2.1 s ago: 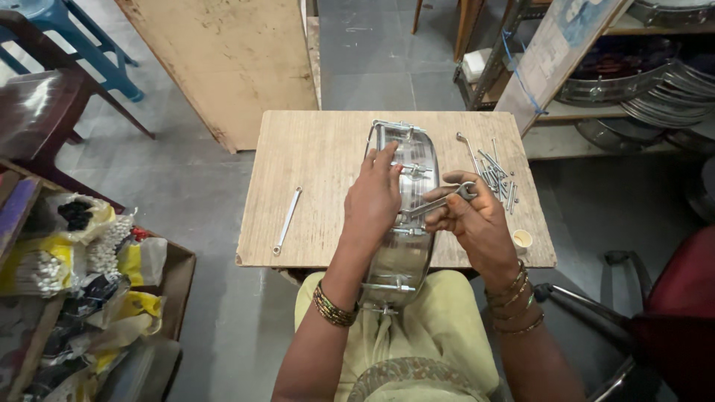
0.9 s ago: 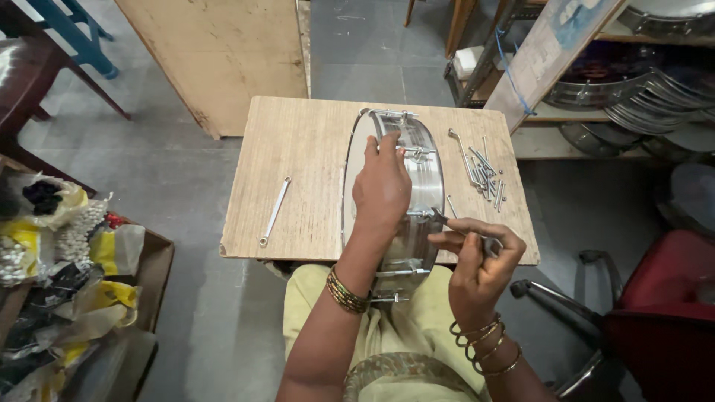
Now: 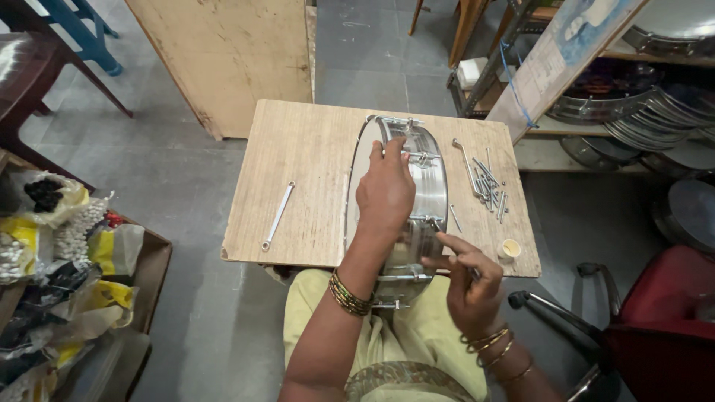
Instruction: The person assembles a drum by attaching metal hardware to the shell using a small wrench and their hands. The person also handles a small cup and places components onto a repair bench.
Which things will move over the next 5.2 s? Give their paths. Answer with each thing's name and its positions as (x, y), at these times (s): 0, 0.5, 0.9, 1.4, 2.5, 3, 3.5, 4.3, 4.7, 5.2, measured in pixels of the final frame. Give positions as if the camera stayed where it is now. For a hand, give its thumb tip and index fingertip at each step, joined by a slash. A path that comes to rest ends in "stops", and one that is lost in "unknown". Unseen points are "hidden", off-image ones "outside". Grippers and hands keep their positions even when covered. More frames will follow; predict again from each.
small steel combination wrench: (456, 250) (442, 244) (450, 188) (465, 200) (456, 207) (454, 238) (463, 217) (455, 206) (453, 258) (453, 213)
left hand: (404, 158)/(401, 142) (404, 156)/(400, 140) (405, 158)/(402, 140) (400, 165)/(399, 144) (401, 173)/(400, 152) (400, 174)/(399, 152) (400, 177)/(400, 154) stops
right hand: (455, 259)/(466, 255) (441, 243)/(449, 237) (447, 181)/(449, 172) (469, 183)/(478, 170) (463, 188)/(468, 175) (453, 236)/(462, 228) (471, 208)/(479, 198) (461, 188)/(464, 176) (450, 253)/(462, 248) (454, 198)/(457, 184)

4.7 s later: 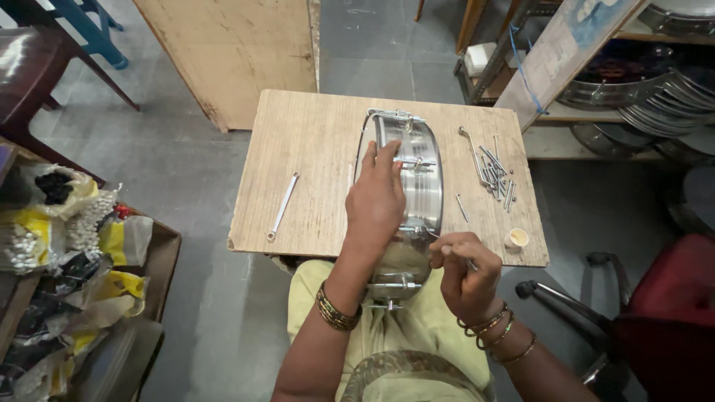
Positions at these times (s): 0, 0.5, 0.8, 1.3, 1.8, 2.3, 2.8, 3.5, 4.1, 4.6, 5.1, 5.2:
small steel combination wrench: (451, 249) (453, 204) (453, 253) (447, 208) (460, 233) (467, 233) (438, 215) (451, 223) (444, 251) (436, 201) (441, 234) (438, 212)
left hand: (397, 165)/(395, 141) (398, 170)/(397, 147) (397, 169)/(396, 146) (403, 174)/(402, 149) (403, 171)/(402, 146) (398, 169)/(397, 146) (399, 181)/(398, 156) (403, 180)/(402, 154) (387, 169)/(383, 144) stops
right hand: (449, 244)/(460, 239) (454, 188)/(457, 174) (451, 248)/(458, 243) (449, 184)/(450, 171) (456, 224)/(455, 222) (469, 226)/(480, 216) (438, 191)/(436, 180) (448, 212)/(454, 197) (442, 246)/(446, 246) (437, 182)/(437, 164) (436, 229)/(446, 218) (437, 205)/(442, 186)

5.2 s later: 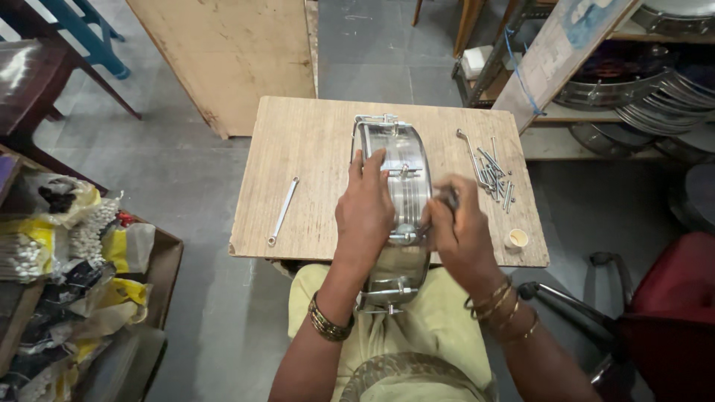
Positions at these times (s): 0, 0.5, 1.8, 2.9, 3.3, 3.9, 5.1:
small steel combination wrench: (435, 213) (444, 228) (454, 212) (447, 240) (442, 206) (437, 239) (442, 225)
left hand: (384, 174)/(380, 150) (402, 187)/(404, 161) (395, 172)/(392, 147) (391, 170)/(387, 144) (393, 176)/(389, 149) (378, 170)/(373, 145) (391, 168)/(383, 144)
right hand: (433, 207)/(438, 188) (444, 211)/(451, 189) (457, 203)/(462, 185) (446, 236)/(456, 230) (440, 189)/(441, 174) (432, 236)/(442, 227) (439, 217)/(452, 207)

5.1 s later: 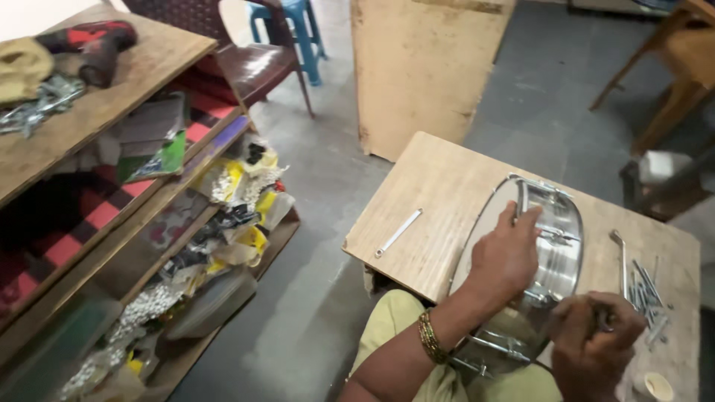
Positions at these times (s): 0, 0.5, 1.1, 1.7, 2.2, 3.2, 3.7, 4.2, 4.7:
small steel combination wrench: (577, 312) (577, 284) (576, 286) (603, 280) (569, 317) (586, 341) (541, 327) (568, 303) (597, 311)
left hand: (538, 233)/(538, 208) (530, 228)/(531, 205) (533, 239)/(535, 215) (520, 222)/(523, 198) (531, 222)/(534, 200) (515, 244)/(522, 218) (508, 231)/(511, 201) (514, 245)/(519, 214) (512, 262)/(521, 226)
right hand: (575, 302)/(596, 298) (584, 268)/(601, 252) (578, 269)/(591, 253) (612, 271)/(631, 261) (571, 309)/(575, 311) (593, 329)/(611, 325) (536, 342)/(547, 351) (568, 289)/(577, 280) (610, 300)/(626, 291)

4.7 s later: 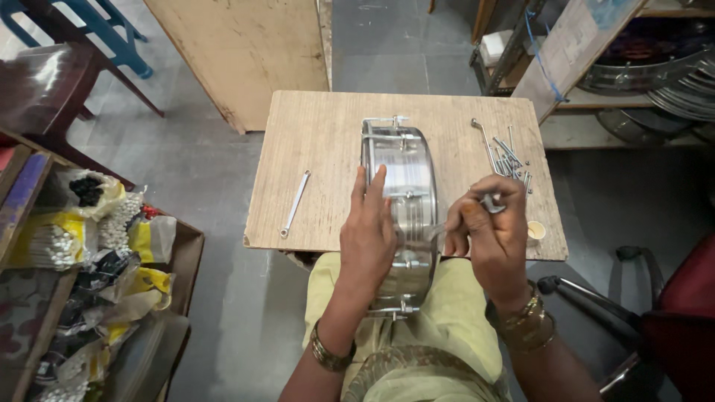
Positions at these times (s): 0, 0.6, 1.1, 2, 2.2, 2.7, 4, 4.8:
small steel combination wrench: (460, 219) (460, 240) (431, 183) (426, 180) (458, 175) (441, 187) (463, 209) (454, 245)
left hand: (387, 202)/(380, 166) (390, 237)/(363, 197) (392, 224)/(358, 182) (390, 221)/(356, 184) (389, 219)/(355, 181) (387, 220)/(353, 184) (394, 221)/(361, 184) (394, 223)/(363, 184)
right hand: (467, 205)/(475, 192) (465, 234)/(478, 226) (429, 156)/(427, 145) (421, 148)/(418, 140) (459, 160)/(469, 151) (440, 173)/(447, 160) (467, 199)/(484, 190) (456, 254)/(460, 251)

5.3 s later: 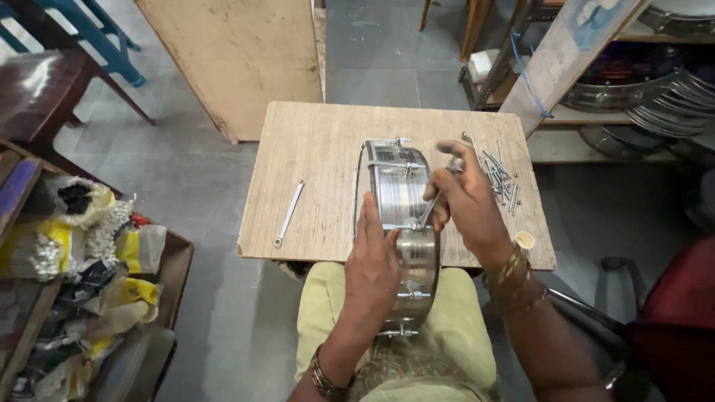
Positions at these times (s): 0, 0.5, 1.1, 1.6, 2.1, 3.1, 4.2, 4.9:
small steel combination wrench: (438, 194) (444, 244) (447, 191) (435, 205) (442, 203) (431, 227) (433, 223) (422, 219)
left hand: (396, 233)/(366, 193) (396, 232)/(368, 195) (384, 232)/(359, 192) (384, 229)/(355, 190) (380, 227)/(351, 190) (384, 232)/(356, 194) (381, 230)/(350, 188) (380, 227)/(349, 189)
right hand: (440, 173)/(438, 150) (438, 248)/(449, 237) (449, 178)/(452, 150) (430, 196)/(436, 173) (444, 193)/(452, 168) (429, 225)/(436, 208) (429, 215)/(435, 206) (423, 213)/(431, 198)

